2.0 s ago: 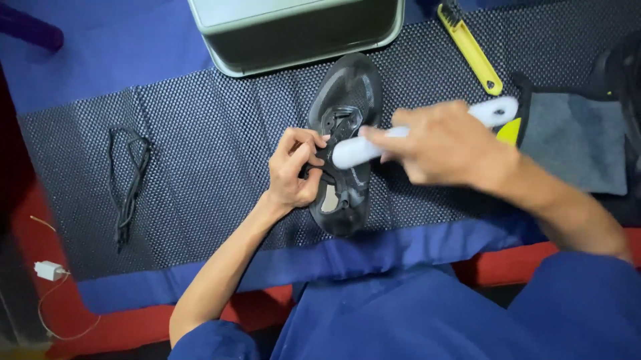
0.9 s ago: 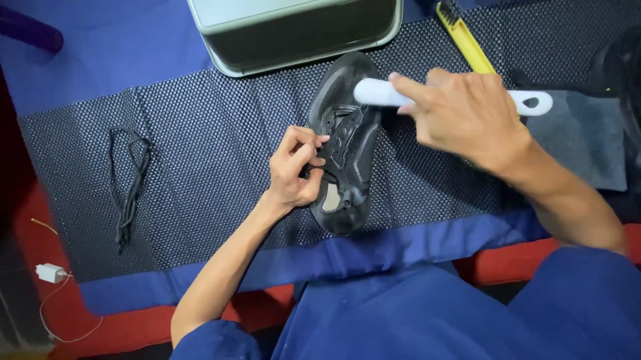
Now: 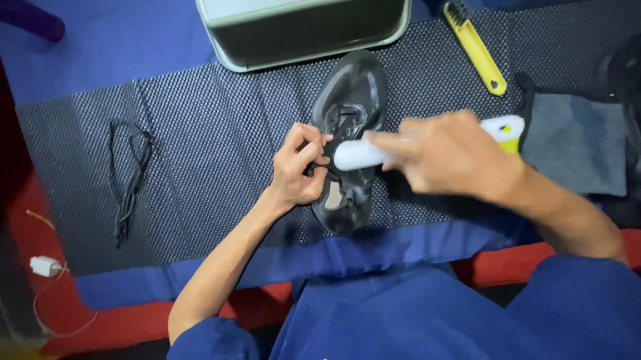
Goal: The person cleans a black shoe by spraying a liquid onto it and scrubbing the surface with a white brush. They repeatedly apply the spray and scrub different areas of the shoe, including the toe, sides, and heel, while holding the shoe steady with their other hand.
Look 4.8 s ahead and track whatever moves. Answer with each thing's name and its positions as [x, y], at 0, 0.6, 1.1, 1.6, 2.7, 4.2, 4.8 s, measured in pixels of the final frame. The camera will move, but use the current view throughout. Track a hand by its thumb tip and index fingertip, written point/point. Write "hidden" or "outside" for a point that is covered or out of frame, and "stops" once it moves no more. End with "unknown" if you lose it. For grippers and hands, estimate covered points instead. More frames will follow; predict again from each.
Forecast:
white scrub brush: [429, 141] [451, 106] [439, 122] [432, 132] [430, 153] [421, 147] [439, 104]
right hand: [392, 160]/[374, 130] [405, 135]/[390, 106] [404, 154]/[375, 130] [401, 163]/[375, 149] [407, 174]/[377, 168] [396, 164]/[372, 145] [421, 144]/[388, 146]

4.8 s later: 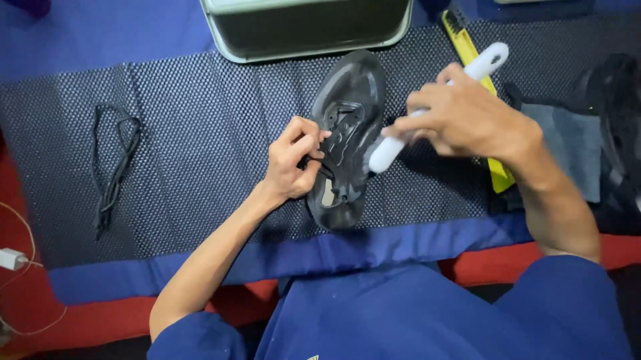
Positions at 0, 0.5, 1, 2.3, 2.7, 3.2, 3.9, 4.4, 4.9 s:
white scrub brush: [439, 107] [431, 112] [413, 133] [436, 110] [459, 80] [461, 71] [456, 83] [452, 87] [457, 90]
right hand: [419, 145]/[387, 145] [417, 134]/[383, 139] [409, 143]/[375, 140] [414, 123]/[385, 114] [428, 105]/[400, 94] [425, 94]/[407, 77] [423, 101]/[403, 83] [421, 95]/[401, 75] [426, 106]/[402, 86]

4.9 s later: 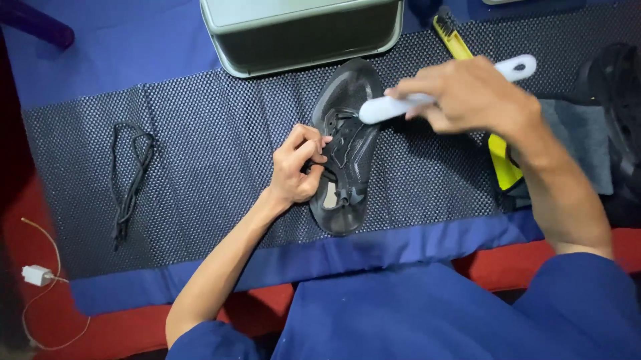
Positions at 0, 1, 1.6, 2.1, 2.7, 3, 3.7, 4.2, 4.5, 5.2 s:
white scrub brush: [448, 89] [420, 133] [430, 105] [432, 104] [411, 138] [411, 144] [401, 157] [404, 157] [406, 157] [486, 63]
left hand: [314, 159]/[315, 164] [314, 157]/[315, 162] [353, 178]/[356, 188] [366, 188]/[366, 199] [339, 199]/[325, 210] [336, 198]/[322, 209] [334, 200]/[321, 208] [333, 202]/[322, 209] [333, 200]/[333, 200] [313, 194]/[322, 182]
right hand: [419, 106]/[395, 89] [409, 155]/[382, 162] [410, 134]/[387, 132] [411, 135]/[397, 125] [384, 165]/[378, 159] [384, 174]/[370, 166] [376, 183]/[365, 182] [383, 175]/[369, 173] [389, 176]/[371, 174] [447, 92]/[443, 77]

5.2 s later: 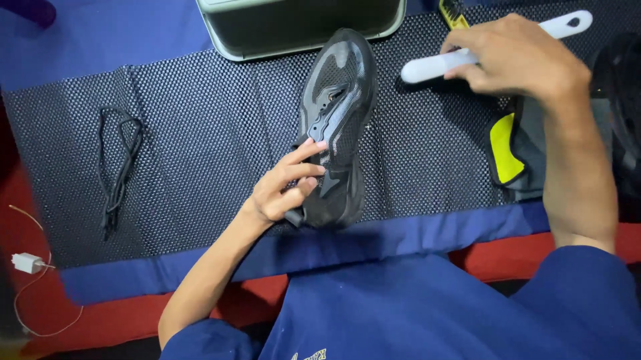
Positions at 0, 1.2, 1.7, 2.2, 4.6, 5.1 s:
black shoe: [335, 130] [353, 97] [351, 98] [341, 100] [357, 103] [357, 105]
white scrub brush: [496, 47] [485, 58] [485, 58] [485, 58] [503, 48] [476, 60]
blue spray bottle: hidden hidden hidden [522, 1] outside outside
left hand: [311, 183]/[321, 171] [311, 120]/[296, 131] [316, 120]/[306, 126] [311, 124]/[302, 131] [324, 131]/[313, 138] [329, 136]/[317, 141]
right hand: [454, 77]/[449, 61] [412, 66]/[427, 18] unknown

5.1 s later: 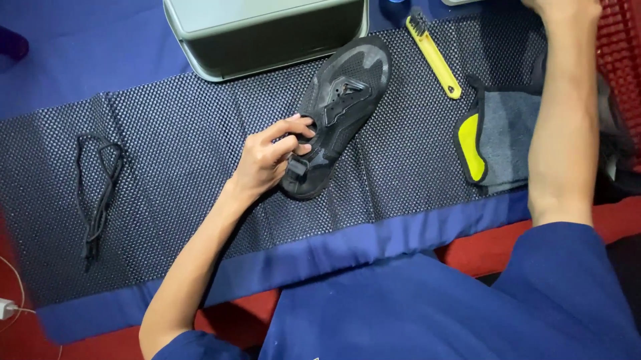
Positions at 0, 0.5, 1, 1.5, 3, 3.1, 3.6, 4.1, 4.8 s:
white scrub brush: [440, 69] [414, 82] [384, 97] [380, 94] [391, 95] [361, 134] [365, 134] [367, 128] [379, 120]

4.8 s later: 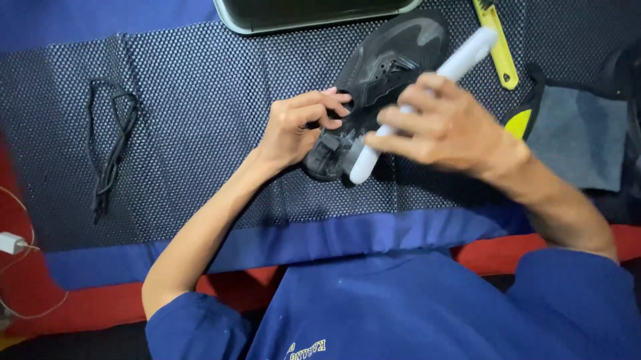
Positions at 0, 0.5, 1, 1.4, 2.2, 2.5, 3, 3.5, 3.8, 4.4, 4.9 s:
white scrub brush: [424, 106] [415, 111] [408, 107] [425, 84] [427, 79] [412, 106] [422, 86] [428, 82] [414, 103] [429, 75] [441, 69]
right hand: [390, 109]/[380, 121] [382, 116]/[371, 127] [366, 108]/[369, 115] [374, 104]/[366, 111] [392, 100]/[370, 103] [383, 110]/[363, 117] [395, 102]/[368, 107] [398, 100]/[372, 104] [395, 113]/[367, 115] [416, 94]/[383, 91] [427, 90]/[393, 79]

